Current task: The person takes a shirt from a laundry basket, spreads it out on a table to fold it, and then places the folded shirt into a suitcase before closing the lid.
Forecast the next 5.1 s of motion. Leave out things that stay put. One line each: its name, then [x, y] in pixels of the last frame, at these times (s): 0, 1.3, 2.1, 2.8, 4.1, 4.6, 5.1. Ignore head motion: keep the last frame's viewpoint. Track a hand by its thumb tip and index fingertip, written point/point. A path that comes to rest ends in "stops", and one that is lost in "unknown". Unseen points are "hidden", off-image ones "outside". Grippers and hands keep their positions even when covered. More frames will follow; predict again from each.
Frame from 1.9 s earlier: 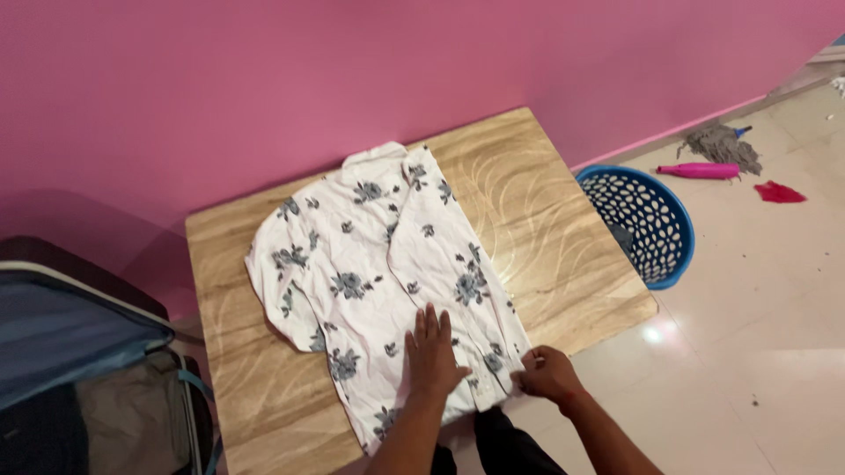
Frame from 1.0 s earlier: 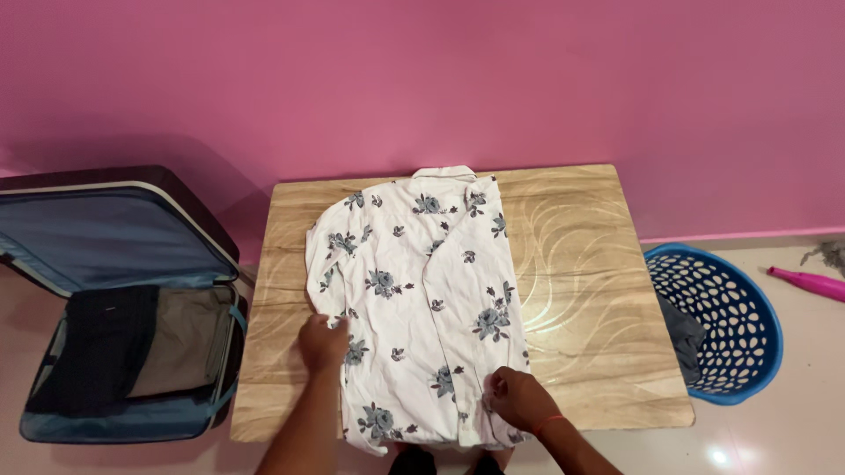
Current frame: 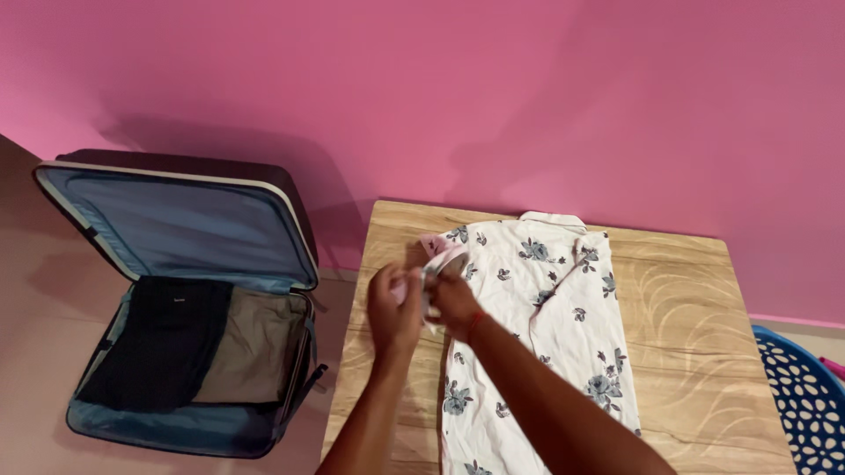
white floral shirt: [535, 336] [589, 364] [592, 368] [596, 373] [557, 341] [544, 335] [551, 336]
left hand: [420, 283]/[408, 276] outside/[523, 458] outside outside [521, 257]/[523, 255] [502, 249]/[498, 240] [510, 248]/[495, 233]
right hand: [424, 280]/[420, 280] [646, 198]/[643, 208] [686, 244]/[677, 242] [691, 251]/[672, 251] [540, 444]/[546, 437] unknown

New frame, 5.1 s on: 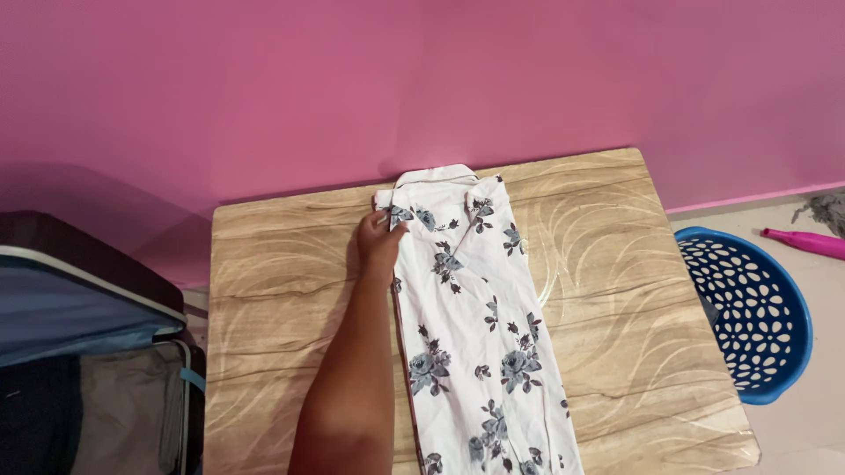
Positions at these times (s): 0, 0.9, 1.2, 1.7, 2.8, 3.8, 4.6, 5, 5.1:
white floral shirt: [469, 317] [468, 335] [467, 328] [460, 311] [460, 297] [465, 302] [460, 302] [468, 321] [472, 329]
left hand: [405, 225]/[385, 210] [434, 345]/[388, 311] [454, 376]/[393, 341] [452, 379]/[410, 340] unknown
right hand: outside/[495, 471] [489, 411]/[503, 435] [485, 294]/[497, 323] [460, 275]/[461, 263] [402, 228]/[413, 187] [486, 211]/[498, 199] [492, 302]/[507, 264] [498, 376]/[513, 331] [498, 398]/[513, 353]

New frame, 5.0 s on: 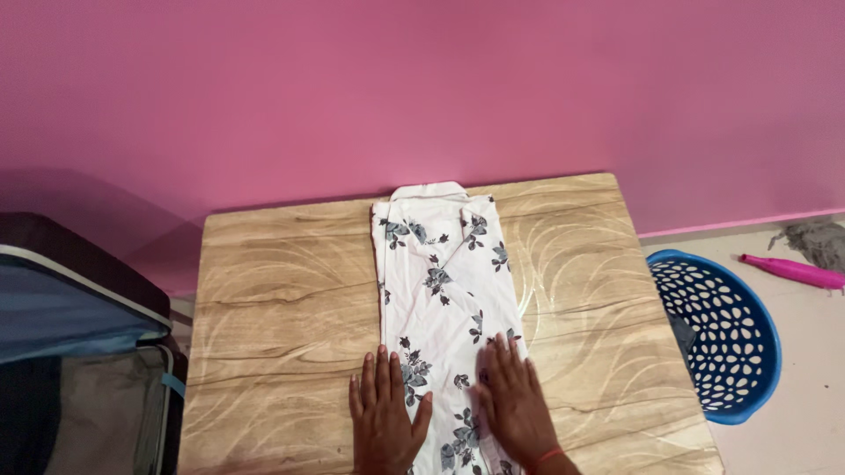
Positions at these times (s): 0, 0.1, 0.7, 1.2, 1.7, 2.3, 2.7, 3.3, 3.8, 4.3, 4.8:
white floral shirt: [450, 335] [454, 342] [452, 353] [456, 357] [463, 359] [466, 378] [468, 376] [474, 391] stops
left hand: [428, 394]/[389, 353] [434, 403]/[389, 356] outside/[373, 458] outside outside outside outside outside outside outside outside
right hand: [477, 392]/[494, 347] [477, 414]/[494, 369] [484, 472]/[492, 427] outside outside outside outside outside outside outside outside

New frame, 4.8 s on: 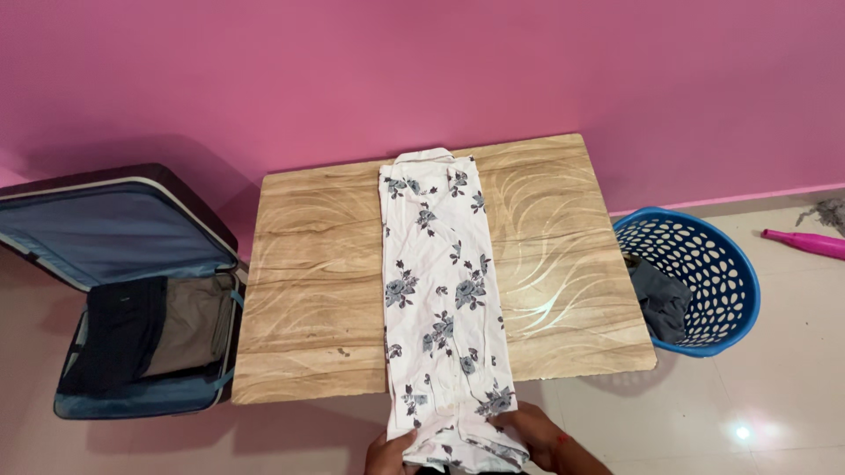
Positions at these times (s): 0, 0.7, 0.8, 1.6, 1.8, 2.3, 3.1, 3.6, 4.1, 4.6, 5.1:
white floral shirt: [442, 297] [423, 259] [422, 254] [424, 252] [426, 251] [431, 245] stops
left hand: [416, 426]/[416, 415] [361, 252]/[384, 258] [367, 250]/[376, 258] [374, 261]/[372, 263] [371, 258]/[365, 258] [385, 301]/[374, 300] [410, 274]/[418, 258] [402, 264]/[406, 257] [407, 251]/[400, 230] [379, 308]/[381, 318] [391, 319]/[388, 328]
right hand: [494, 420]/[487, 413] [491, 254]/[484, 265] [489, 249]/[490, 260] [469, 267]/[478, 271] [471, 259]/[482, 262] [422, 270]/[435, 271] [436, 281]/[442, 276] [429, 272]/[432, 274] [423, 296]/[426, 291] [432, 298]/[435, 292] [384, 262]/[383, 248]

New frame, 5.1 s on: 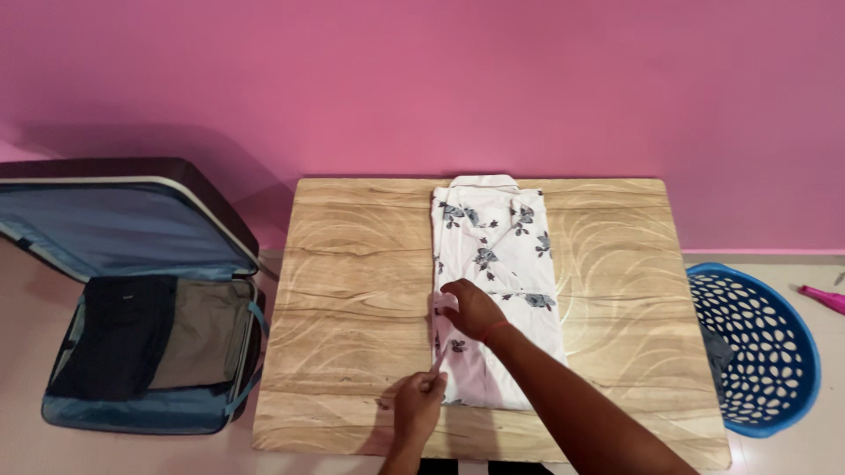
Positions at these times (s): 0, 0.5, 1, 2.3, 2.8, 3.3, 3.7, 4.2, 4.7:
left hand: [448, 376]/[440, 382] [449, 388]/[432, 384] [474, 419]/[457, 370] [442, 296]/[439, 291] [453, 347]/[447, 330] [449, 375]/[430, 374] [456, 386]/[436, 373] [451, 308]/[423, 298] [443, 288]/[435, 283]
right hand: [445, 308]/[445, 290] [450, 295]/[455, 285] [500, 360]/[513, 326] [548, 311]/[545, 305] [547, 350]/[560, 331] [541, 381]/[556, 367] [543, 399]/[556, 378] [542, 332]/[555, 331] [543, 296]/[544, 289]

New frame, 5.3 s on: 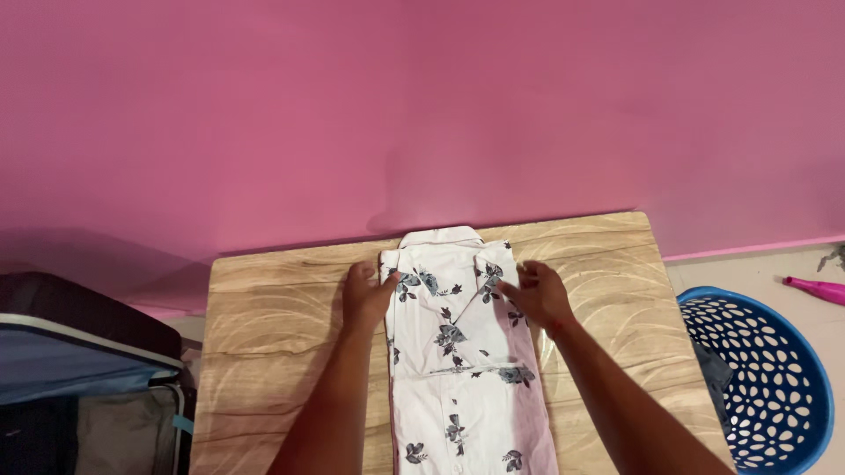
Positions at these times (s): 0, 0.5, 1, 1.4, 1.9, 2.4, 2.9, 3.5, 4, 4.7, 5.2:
white floral shirt: [462, 363] [461, 364] outside outside outside outside [483, 459] [462, 433] [470, 452] [467, 445] [469, 440]
left hand: [396, 276]/[371, 269] [387, 295]/[381, 285] outside [412, 447]/[401, 445] [403, 455]/[392, 447] outside [424, 414]/[389, 396] outside [396, 396]/[377, 389] [374, 382]/[367, 392] [386, 390]/[373, 380]
right hand: [502, 286]/[520, 277] [501, 288]/[504, 282] outside [551, 451]/[558, 415] [526, 440]/[536, 384] [464, 426]/[458, 388] outside [535, 457]/[538, 466] [535, 371]/[544, 357] [550, 362]/[549, 364] [533, 370]/[540, 357]

